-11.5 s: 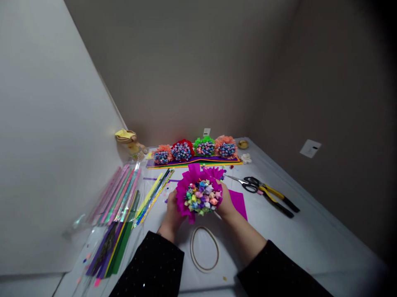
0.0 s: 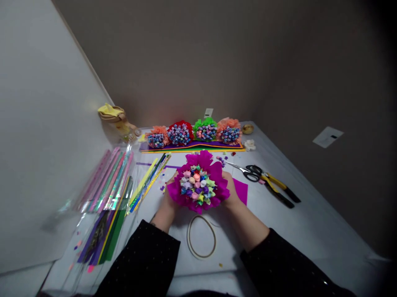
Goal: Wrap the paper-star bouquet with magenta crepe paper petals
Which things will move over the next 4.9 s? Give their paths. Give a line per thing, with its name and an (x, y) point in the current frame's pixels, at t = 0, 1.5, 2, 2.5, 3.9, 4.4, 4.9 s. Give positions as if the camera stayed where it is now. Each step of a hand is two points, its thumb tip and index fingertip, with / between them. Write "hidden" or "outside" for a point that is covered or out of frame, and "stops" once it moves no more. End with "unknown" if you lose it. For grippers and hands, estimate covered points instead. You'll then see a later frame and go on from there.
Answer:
paper-star bouquet in magenta crepe paper: (198, 184) (200, 179) (198, 178) (200, 178) (214, 180) (212, 177) (208, 202)
left hand: (180, 173)/(185, 176) (189, 183)/(189, 176) (183, 179)/(185, 178) (188, 181)/(188, 176) (185, 175)/(185, 177) (191, 185)/(186, 189) (176, 170)/(186, 172)
right hand: (204, 178)/(204, 181) (198, 183)/(199, 169) (195, 186)/(200, 166) (196, 183)/(200, 166) unknown

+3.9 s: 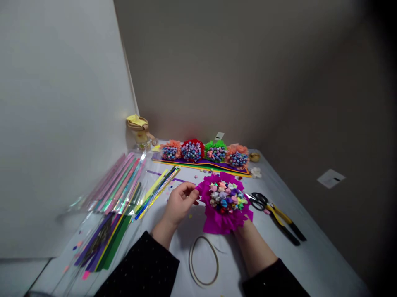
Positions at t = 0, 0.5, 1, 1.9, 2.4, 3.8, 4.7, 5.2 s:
paper-star bouquet in magenta crepe paper: (226, 200) (223, 197) (217, 222) (214, 216) (212, 216) (204, 187) (210, 184) (203, 186)
left hand: (199, 190)/(197, 192) (205, 201)/(199, 204) (192, 184)/(199, 187) (189, 195)/(200, 203) (186, 180)/(193, 184) (207, 195)/(201, 198) (212, 210)/(221, 210) (194, 193)/(194, 198)

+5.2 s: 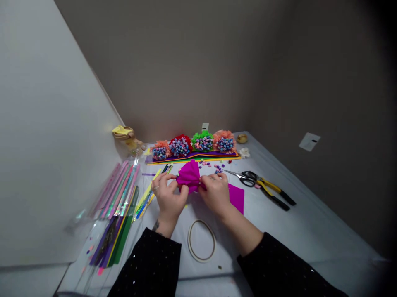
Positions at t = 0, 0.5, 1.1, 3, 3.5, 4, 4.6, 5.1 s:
paper-star bouquet in magenta crepe paper: (189, 177) (191, 175) (192, 176) (196, 177) (193, 180) (193, 180) (193, 181) (208, 170)
left hand: (181, 184)/(182, 188) (192, 190)/(192, 186) (175, 179)/(175, 183) (167, 177)/(168, 179) (179, 182)/(180, 182) (175, 179)/(175, 181) (182, 178)/(180, 188) (187, 185)/(186, 182)
right hand: (202, 184)/(201, 185) (203, 183)/(202, 184) (204, 183)/(204, 184) (197, 185)/(199, 185) (196, 189)/(197, 188) unknown

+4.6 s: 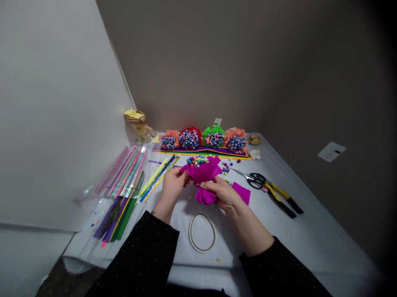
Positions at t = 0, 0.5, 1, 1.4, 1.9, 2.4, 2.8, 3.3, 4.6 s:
paper-star bouquet in magenta crepe paper: (202, 173) (218, 165) (218, 165) (220, 165) (221, 162) (211, 165) (204, 168) (207, 183) (203, 177)
left hand: (192, 169)/(188, 178) (196, 176)/(196, 172) (211, 191)/(210, 187) (209, 185)/(209, 185) (195, 170)/(196, 177) (202, 177)/(202, 177) (200, 179)/(197, 178) (187, 182)/(188, 180) (193, 170)/(197, 168)
right hand: (201, 185)/(200, 177) (210, 173)/(212, 171) (211, 172)/(213, 171) (211, 173)/(215, 171) (219, 166)/(218, 166) (208, 175)/(209, 169) (203, 180)/(204, 176) (206, 180)/(210, 169) (201, 188)/(202, 180)

